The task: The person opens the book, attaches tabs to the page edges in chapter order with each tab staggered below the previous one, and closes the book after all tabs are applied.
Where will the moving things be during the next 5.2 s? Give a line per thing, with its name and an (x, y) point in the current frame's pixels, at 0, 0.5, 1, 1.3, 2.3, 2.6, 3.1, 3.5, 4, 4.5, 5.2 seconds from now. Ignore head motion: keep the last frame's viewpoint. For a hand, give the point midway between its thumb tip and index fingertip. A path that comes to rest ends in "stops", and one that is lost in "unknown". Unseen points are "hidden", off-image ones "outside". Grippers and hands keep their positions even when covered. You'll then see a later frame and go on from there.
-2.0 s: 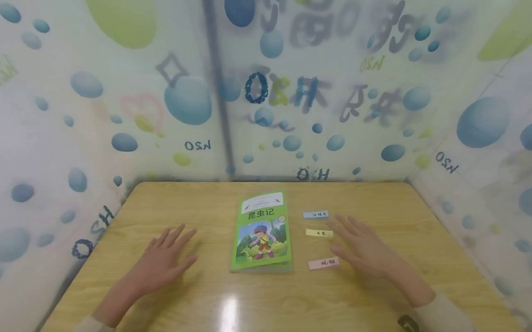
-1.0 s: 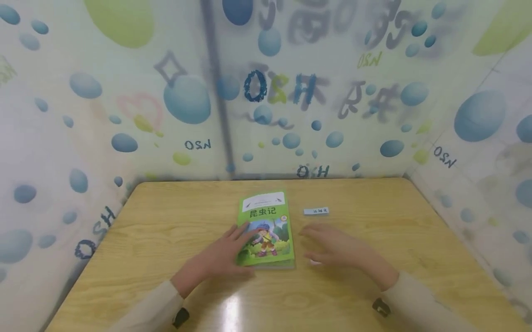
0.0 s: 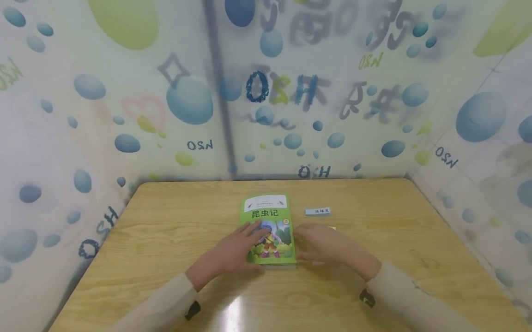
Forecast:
green illustrated paperback book: (268, 231) (268, 232) (267, 229) (267, 229) (245, 231) stops
left hand: (262, 249) (262, 248) (259, 246) (255, 243) (219, 232) (203, 225) (195, 231) (199, 235) (226, 236) (251, 243) (251, 247)
right hand: (289, 246) (289, 245) (291, 243) (292, 242) (284, 249) (283, 255) (282, 254) stops

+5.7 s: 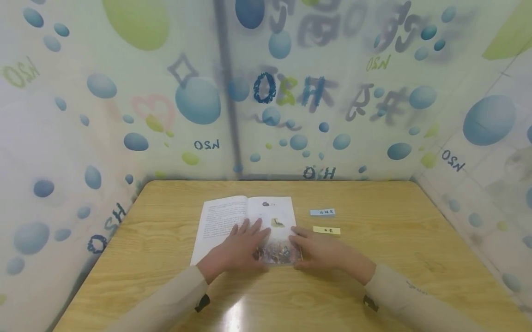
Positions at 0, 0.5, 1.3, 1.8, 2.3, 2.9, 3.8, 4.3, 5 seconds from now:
left hand: (264, 247) (265, 247) (256, 241) (230, 230) (205, 223) (207, 222) (247, 238) unknown
right hand: (288, 252) (290, 251) (297, 248) (292, 250) (290, 250) (285, 250) (263, 257) (267, 256) (267, 257)

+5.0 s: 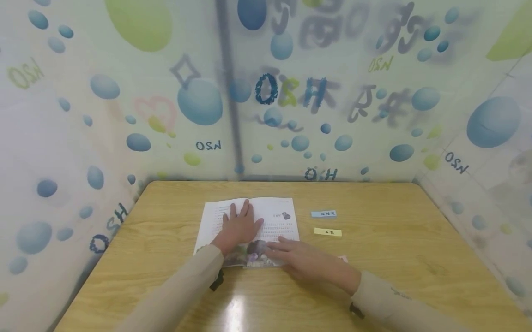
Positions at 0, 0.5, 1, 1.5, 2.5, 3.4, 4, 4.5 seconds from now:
left hand: (251, 212) (248, 215) (247, 230) (246, 251) (248, 261) (258, 247) (258, 250) unknown
right hand: (268, 259) (268, 258) (268, 259) (268, 259) (269, 258) (307, 234) (323, 221) (322, 216)

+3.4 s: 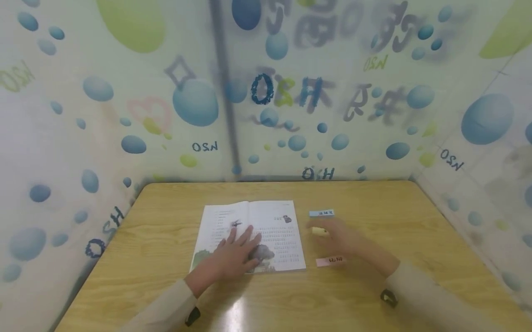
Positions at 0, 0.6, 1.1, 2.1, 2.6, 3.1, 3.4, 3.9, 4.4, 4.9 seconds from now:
pad of blue sticky tabs: (322, 213) (322, 213) (322, 213) (322, 217) (328, 214) (321, 219) (312, 224) (298, 229) (285, 231) (277, 235)
right hand: (305, 234) (321, 220) (320, 216) (321, 221) (324, 218) (317, 224) (308, 228) (296, 234) (283, 235) (273, 238)

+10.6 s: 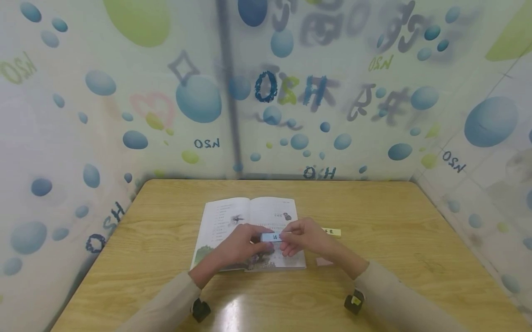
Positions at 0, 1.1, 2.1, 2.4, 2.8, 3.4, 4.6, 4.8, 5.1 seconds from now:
pad of blue sticky tabs: (274, 237) (270, 238) (272, 259) (278, 271) (280, 276) (279, 277) (275, 287) stops
single blue sticky tab: hidden (271, 232) (299, 222) (301, 221) stops
left hand: (271, 242) (267, 246) (269, 261) (273, 276) (275, 282) (271, 281) (248, 250) (244, 244) (240, 236)
right hand: (276, 240) (269, 233) (301, 224) (304, 223) stops

